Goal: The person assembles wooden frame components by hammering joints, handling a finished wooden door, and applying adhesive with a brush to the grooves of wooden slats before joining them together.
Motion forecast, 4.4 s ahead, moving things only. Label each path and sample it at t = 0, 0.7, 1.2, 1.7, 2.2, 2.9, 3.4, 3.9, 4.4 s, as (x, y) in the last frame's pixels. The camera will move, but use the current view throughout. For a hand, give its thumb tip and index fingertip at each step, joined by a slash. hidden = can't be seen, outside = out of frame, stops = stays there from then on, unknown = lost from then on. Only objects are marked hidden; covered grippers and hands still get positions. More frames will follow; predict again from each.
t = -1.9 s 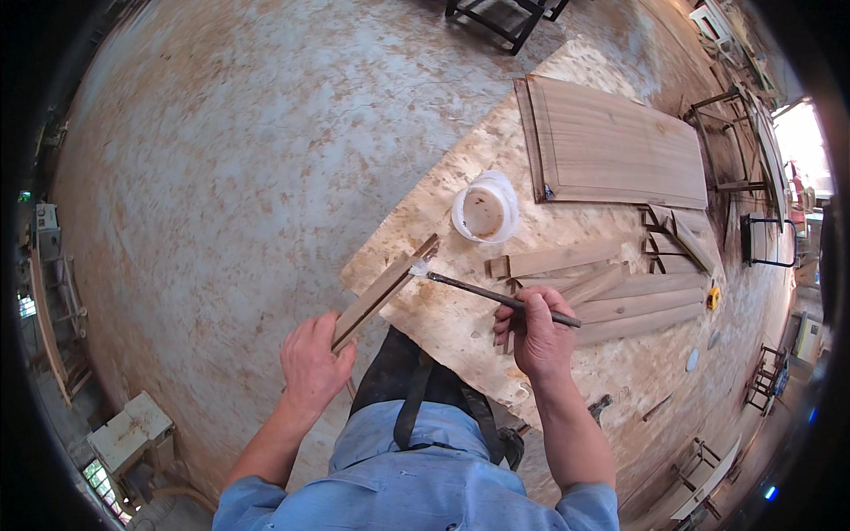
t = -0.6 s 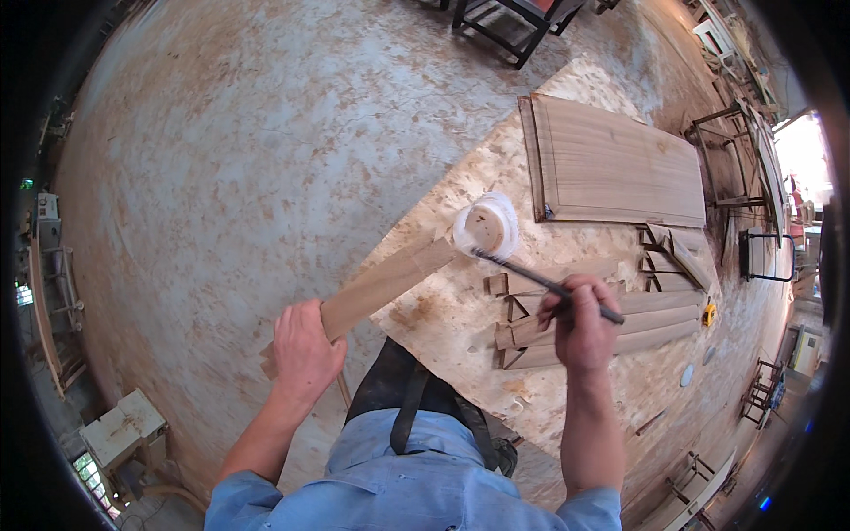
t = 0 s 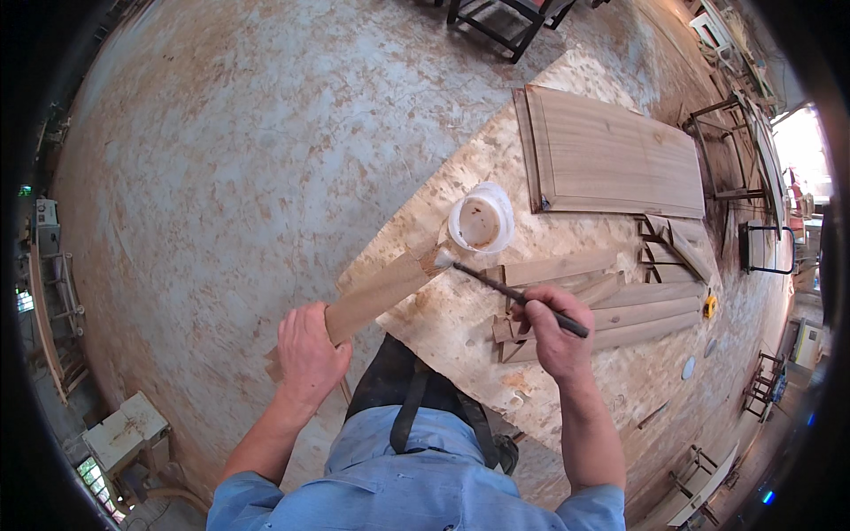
short mitered wooden slat: (361, 305) (359, 311) (363, 321) (364, 319) (370, 319) (377, 337) (264, 272) (308, 258) (323, 259)
black-handled glue brush: (513, 295) (537, 270) (523, 277) (529, 281) (531, 276) (539, 277) (524, 244) (519, 247) (525, 277)
left hand: (340, 337)/(326, 308) (331, 334)/(325, 303) (332, 335)/(333, 309) (330, 338)/(330, 307) (339, 344)/(335, 310) (356, 375)/(370, 362) (261, 280)/(279, 259) (300, 254)/(307, 242) (323, 264)/(324, 235)
right hand: (526, 305)/(521, 304) (568, 252)/(558, 264) (526, 259)/(521, 273) (535, 266)/(532, 277) (542, 257)/(534, 271) (578, 264)/(561, 273) (529, 247)/(526, 242) (534, 237)/(528, 243) (534, 270)/(528, 273)

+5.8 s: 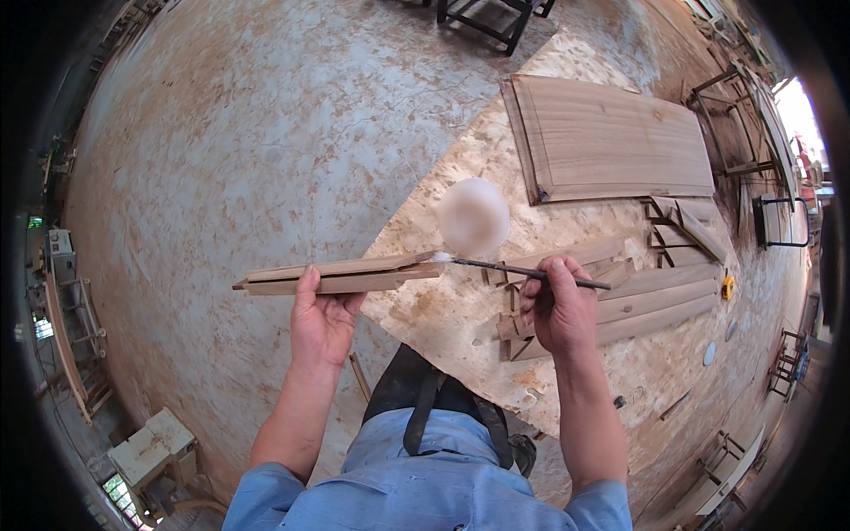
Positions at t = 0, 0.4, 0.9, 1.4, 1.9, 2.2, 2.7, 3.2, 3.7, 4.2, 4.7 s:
short mitered wooden slat: (339, 276) (335, 276) (329, 278) (324, 276) (320, 273) (299, 267) (310, 258) (334, 258) (343, 261) (343, 261) (334, 261)
black-handled glue brush: (522, 271) (517, 271) (501, 283) (490, 312) (532, 281) (505, 241) (501, 284) (511, 267) (489, 290) (483, 296) (514, 287)
left hand: (309, 269)/(324, 266) (312, 268)/(327, 266) (314, 269)/(330, 266) (313, 267)/(325, 265) (302, 265)/(315, 262) (280, 260)/(294, 253) (307, 252)/(316, 244) (310, 252)/(330, 249) (308, 256)/(334, 256) (303, 259)/(329, 256) (299, 257)/(326, 255)
right hand: (557, 256)/(547, 267) (549, 259)/(541, 268) (529, 266)/(520, 278) (499, 319)/(502, 319) (531, 282)/(528, 284) (504, 242)/(505, 239) (516, 289)/(514, 287) (534, 263)/(518, 260) (505, 295)/(495, 292) (506, 295)/(492, 292) (536, 293)/(519, 284)

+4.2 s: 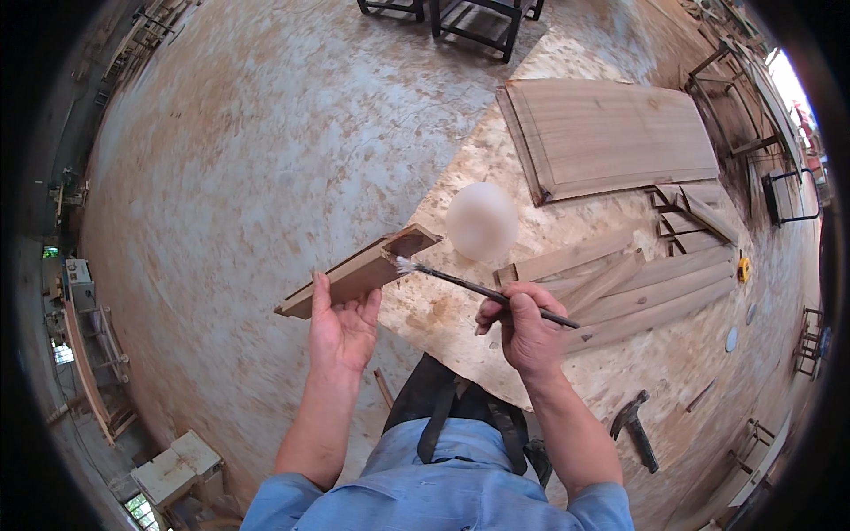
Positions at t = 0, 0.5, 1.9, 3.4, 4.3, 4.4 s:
short mitered wooden slat: (356, 273) (348, 273) (346, 268) (321, 473) (384, 428) (388, 420)
black-handled glue brush: (487, 293) (514, 280) (485, 280) (492, 321) hidden hidden
claw hammer: (639, 434) (639, 434) (639, 434) (630, 442) (516, 472) (498, 474)
left hand: (318, 273)/(343, 270) (314, 271)/(340, 269) (310, 268)/(332, 261) (300, 476)/(309, 457) (372, 427)/(383, 420) (376, 419)/(386, 413)
right hand: (513, 293)/(499, 291) (540, 287)/(523, 280) (528, 281)/(508, 282) (641, 421)/(651, 402) (597, 464)/(608, 464) (555, 461)/(565, 459)

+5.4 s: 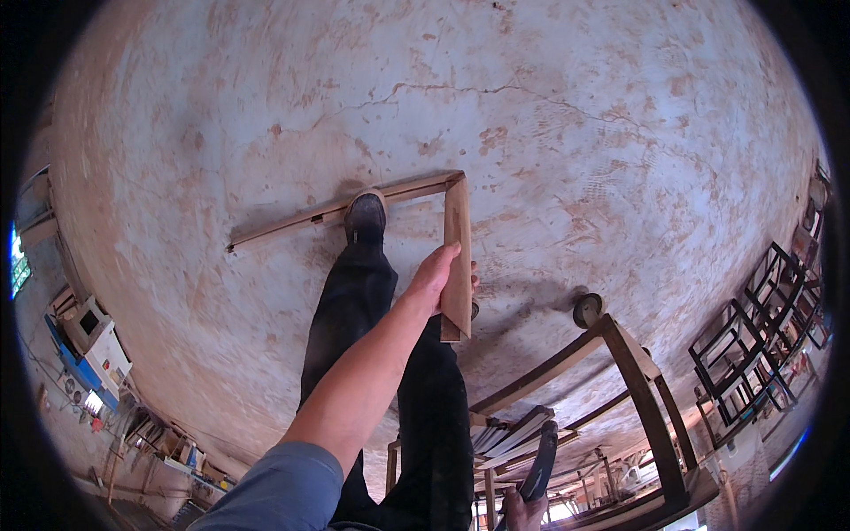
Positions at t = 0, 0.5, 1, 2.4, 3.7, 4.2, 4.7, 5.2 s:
short mitered wooden slat: (457, 259) (461, 241) (466, 224) (467, 220) (466, 216) (464, 208) stops
claw hammer: (534, 475) (533, 452) (485, 352) (482, 345) (483, 342) (488, 420) outside outside
left hand: (456, 245)/(467, 256) (456, 217)/(469, 232) (461, 201)/(471, 219) (462, 197)/(473, 215) (458, 192)/(467, 210) (432, 191)/(437, 204) (269, 310)/(263, 302) (349, 376)/(356, 355)
right hand: (513, 490)/(510, 493) (507, 465)/(520, 455) (469, 381)/(484, 368) (477, 378)/(493, 370) (481, 365)/(495, 354) (473, 435)/(491, 425) outside outside

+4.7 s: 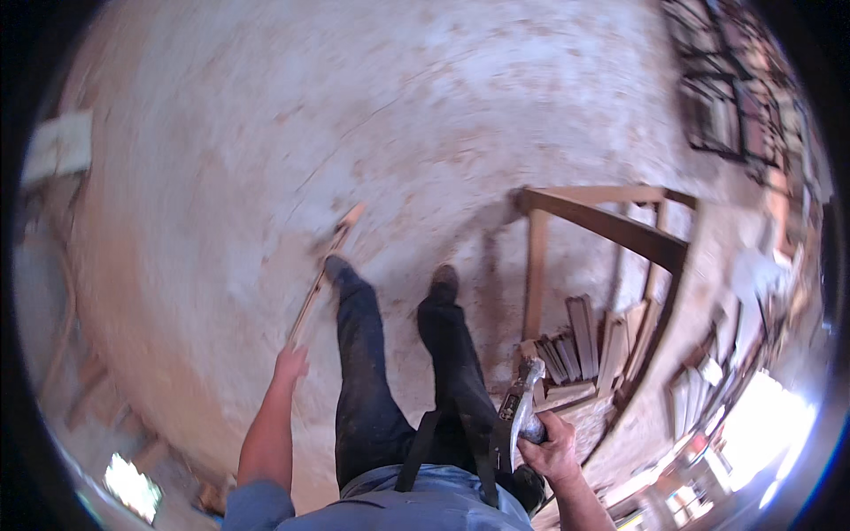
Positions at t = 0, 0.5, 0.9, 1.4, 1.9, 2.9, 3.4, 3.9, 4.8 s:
claw hammer: (526, 417) (573, 457) (578, 445) (560, 444) stops
short mitered wooden slat: hidden (721, 391) (721, 391) (721, 391) (725, 395) (718, 325) (688, 305) (696, 304) (712, 288)
left hand: (304, 344)/(302, 345) (308, 320)/(312, 312) (292, 244)/(298, 233) (396, 380)/(381, 355) (605, 426)/(598, 384) (718, 372)/(719, 333) (692, 353)/(690, 321) (695, 358)/(687, 329) (719, 339)/(705, 290)
right hand: (512, 436)/(531, 426) (582, 465)/(590, 464) (597, 453)/(602, 451) (699, 397)/(710, 393) (719, 404)/(725, 400) (737, 359)/(724, 343) (754, 313)/(741, 294) (759, 289)/(753, 274) (754, 302)/(746, 294)

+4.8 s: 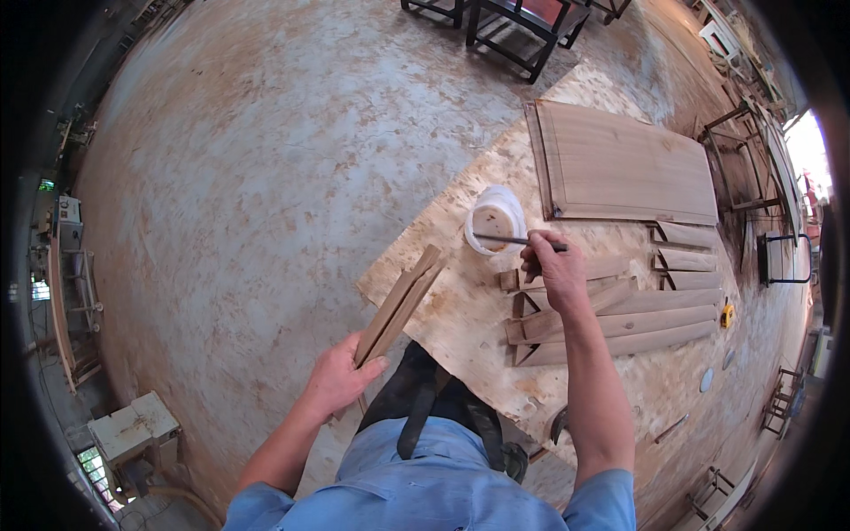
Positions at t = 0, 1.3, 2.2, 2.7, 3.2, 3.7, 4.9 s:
black-handled glue brush: (518, 240) (542, 266) (529, 304) (530, 307) (519, 338) (529, 309) (501, 310)
short mitered wooden slat: (385, 329) (404, 346) (397, 352) (396, 338) (399, 339) (394, 338) (385, 307)
left hand: (384, 363)/(374, 339) (391, 384)/(391, 365) (396, 380)/(383, 368) (392, 377)/(383, 353) (396, 376)/(388, 351) (392, 379)/(384, 352) (381, 343)/(356, 308)
right hand: (538, 233)/(531, 234) (578, 239)/(571, 253) (552, 307)/(548, 310) (550, 313)/(545, 312) (540, 344)/(535, 348) (561, 308)/(552, 308) (517, 321)/(519, 316)

